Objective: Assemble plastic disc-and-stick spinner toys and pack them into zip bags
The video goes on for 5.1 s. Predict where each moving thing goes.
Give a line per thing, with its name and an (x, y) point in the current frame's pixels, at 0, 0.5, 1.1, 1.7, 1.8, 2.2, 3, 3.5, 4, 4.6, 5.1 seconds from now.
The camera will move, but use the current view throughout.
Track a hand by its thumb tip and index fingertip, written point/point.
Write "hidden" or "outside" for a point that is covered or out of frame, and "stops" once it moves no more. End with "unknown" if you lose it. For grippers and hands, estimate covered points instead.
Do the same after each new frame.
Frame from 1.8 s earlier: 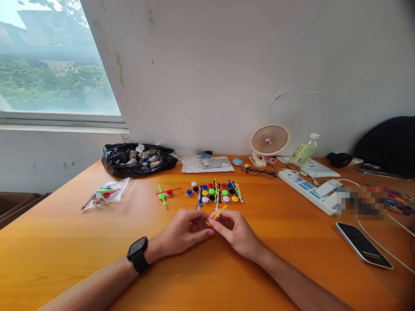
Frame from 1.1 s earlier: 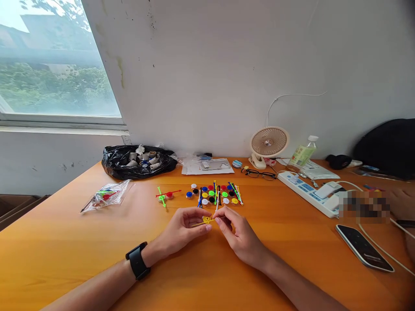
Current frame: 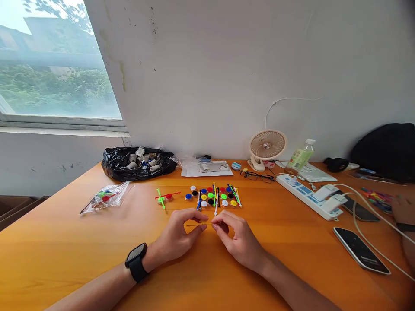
yellow plastic disc: (203, 223) (210, 222) (196, 200) (173, 184) (173, 184) (172, 185) (164, 188) (170, 188) stops
yellow plastic stick: (199, 225) (211, 227) (196, 200) (174, 184) (174, 185) (173, 185) (165, 188) (170, 187) stops
blue plastic disc: (189, 196) (189, 196) (189, 196) (189, 196) (189, 196) (189, 196) (189, 196) (189, 200) (189, 204) (189, 207) (189, 210)
blue plastic stick: (198, 202) (198, 202) (198, 202) (198, 202) (198, 202) (198, 202) (198, 202) (198, 202) (198, 202) (194, 201) (209, 217)
left hand: (205, 226)/(207, 221) (208, 227)/(209, 219) (197, 207)/(195, 202) (172, 184)/(169, 186) (172, 184)/(169, 186) (172, 186)/(168, 188) (171, 189)/(172, 186) (188, 205)/(197, 200) (192, 207)/(194, 207) (189, 204)/(188, 206) (200, 217)/(203, 217)
right hand: (214, 225)/(213, 230) (223, 217)/(216, 203) (242, 204)/(239, 235) (228, 212)/(228, 243) (227, 213)/(227, 244) (224, 215)/(225, 245) (220, 220)/(222, 248) (208, 232)/(211, 239) (210, 231)/(214, 246) (210, 230)/(211, 242) (222, 209)/(222, 213)

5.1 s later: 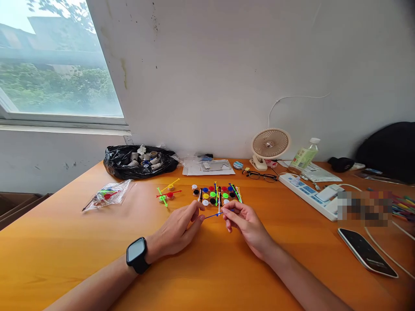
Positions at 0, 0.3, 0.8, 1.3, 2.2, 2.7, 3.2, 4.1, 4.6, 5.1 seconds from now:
blue plastic disc: (190, 209) (190, 211) (200, 213) (203, 216) (204, 219) (206, 218) (207, 218) (207, 215) (182, 187) (189, 202)
blue plastic stick: (211, 216) (217, 203) (230, 188) (202, 218) (201, 222) (208, 222) (210, 220) (210, 220) (182, 186) (189, 204)
left hand: (201, 215)/(204, 215) (198, 208)/(199, 195) (206, 218)/(208, 210) (207, 222)/(208, 212) (207, 224)/(211, 217) (207, 220)/(207, 214) (205, 219)/(207, 213) (207, 219)/(203, 216) (186, 192)/(180, 179) (185, 206)/(195, 204)
right hand: (224, 208)/(224, 212) (229, 204)/(226, 201) (236, 197)/(232, 197) (216, 220)/(212, 218) (217, 222)/(212, 224) (218, 214)/(212, 211) (224, 216)/(216, 209) unknown

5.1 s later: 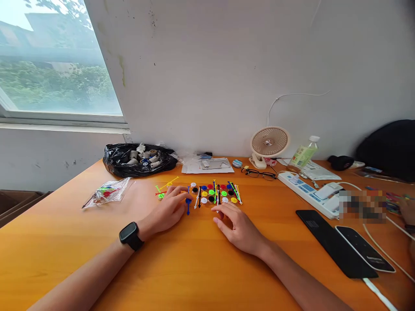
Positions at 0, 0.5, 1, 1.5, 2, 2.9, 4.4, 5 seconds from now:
blue plastic disc: (188, 200) (175, 193) hidden hidden hidden hidden (175, 192) (175, 192)
blue plastic stick: (188, 202) (179, 191) stops
white plastic disc: (193, 185) (193, 185) (193, 185) (193, 185) (193, 185) (189, 188) (213, 227) (214, 229)
white plastic stick: (197, 200) (197, 200) (197, 200) (196, 202) (187, 185) (184, 186) (218, 226) (217, 228)
left hand: (183, 203)/(194, 201) (180, 196)/(188, 189) (193, 207)/(201, 201) (191, 203)/(192, 208) (182, 192)/(186, 191) (177, 192)/(185, 192) (206, 226)/(218, 228) (211, 237)/(215, 235)
right hand: (216, 218)/(211, 214) (216, 220)/(212, 217) (216, 222)/(212, 220) (216, 222)/(214, 223) (216, 223)/(215, 225) (216, 224)/(215, 227) stops

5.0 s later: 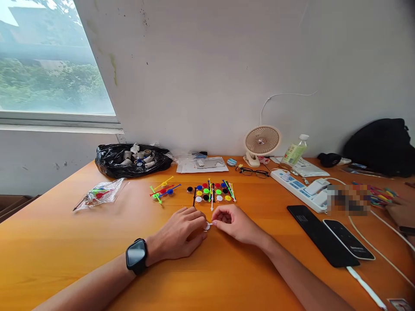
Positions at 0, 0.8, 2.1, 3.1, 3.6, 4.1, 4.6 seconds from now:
white plastic disc: (207, 226) (208, 228) (208, 228) (177, 205) (171, 197) (165, 192) (165, 192)
white plastic stick: (209, 225) (211, 230) (211, 230) (181, 204) (174, 194) (162, 190) (162, 190)
black plastic disc: (190, 189) (190, 189) (190, 189) (190, 189) (190, 189) (188, 195) (186, 201)
left hand: (205, 234)/(209, 233) (200, 230)/(209, 220) (205, 238)/(212, 220) (181, 205)/(185, 202) (176, 197)/(182, 191) (190, 207)/(195, 187) (186, 203)/(189, 200)
right hand: (211, 221)/(213, 224) (215, 208)/(207, 208) (217, 207)/(217, 215) (214, 215)/(211, 219) (215, 216)/(210, 216) (196, 234)/(192, 211) (196, 233)/(195, 220)

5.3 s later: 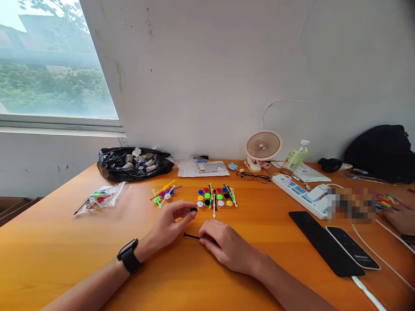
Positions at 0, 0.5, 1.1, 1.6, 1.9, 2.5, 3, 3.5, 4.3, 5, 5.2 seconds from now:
black plastic disc: (193, 210) (204, 221) (203, 221) (201, 220) (199, 219) (203, 217) (198, 209) (173, 183) (178, 202) (173, 201) (173, 201)
black plastic stick: (193, 237) (205, 217) (210, 219) (196, 218) (195, 221) (204, 218) (201, 214) (175, 182) (180, 201) (176, 200) (176, 200)
left hand: (197, 214)/(199, 209) (196, 208)/(207, 215) (204, 220)/(208, 218) (205, 223)/(205, 219) (204, 223)/(203, 218) (200, 220)/(204, 213) (195, 212)/(197, 207) (173, 185)/(170, 187) (177, 203)/(179, 200) (198, 228)/(207, 204) (198, 230)/(207, 204)
right hand: (204, 240)/(203, 243) (211, 221)/(207, 224) (210, 220)/(207, 222) (209, 225)/(204, 228) (208, 222)/(207, 225) (214, 216)/(210, 206) (233, 202)/(234, 234) (231, 199)/(222, 223) (220, 208)/(217, 230) (215, 221)/(211, 214) (214, 223)/(211, 219)

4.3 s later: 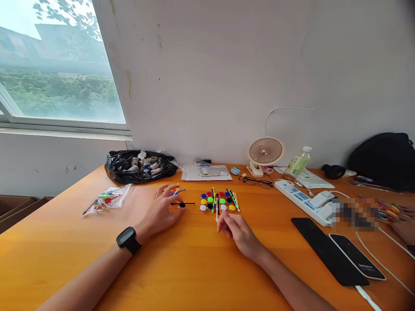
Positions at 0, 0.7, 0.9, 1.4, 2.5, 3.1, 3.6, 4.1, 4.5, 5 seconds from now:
yellow plastic stick: (171, 190) (171, 190) (171, 190) (171, 190) (171, 190) (179, 195) (192, 204) (183, 200) stops
blue plastic disc: (176, 195) (176, 195) (176, 195) (176, 195) (176, 195) (181, 203) (185, 210) (181, 206) stops
blue plastic stick: (178, 192) (178, 192) (178, 192) (178, 192) (178, 192) (184, 203) (188, 212) (182, 207) stops
black plastic disc: (182, 205) (177, 204) (177, 204) (177, 204) hidden (174, 203) (175, 208) (175, 213) stops
white plastic disc: (203, 207) (203, 207) (203, 207) (200, 224) (207, 228) (207, 228) (206, 230) (204, 215) (202, 207) (204, 207)
white plastic stick: (217, 211) (217, 211) (219, 211) (219, 223) (216, 221) (221, 216) (218, 210) hidden hidden hidden
empty clear zip bag: (185, 167) (185, 167) (185, 167) (185, 167) (185, 167) (185, 167) (185, 167) (185, 167) (188, 166) (184, 150)
left hand: (181, 206)/(183, 203) (201, 231)/(210, 207) (201, 233)/(210, 208) (201, 226)/(209, 224) (196, 219)/(202, 209) (182, 202)/(185, 201) (186, 214)/(192, 204) (175, 190)/(175, 177) (186, 176)/(193, 167) (177, 155)/(181, 147)
right hand: (223, 212)/(220, 233) (218, 224)/(214, 218) (217, 226)/(214, 222) (220, 221)/(216, 221) (215, 222)/(215, 225) (221, 217)/(219, 220) (209, 233)/(207, 232) (207, 216)/(203, 214) (206, 209)/(201, 205) (212, 201)/(207, 186)

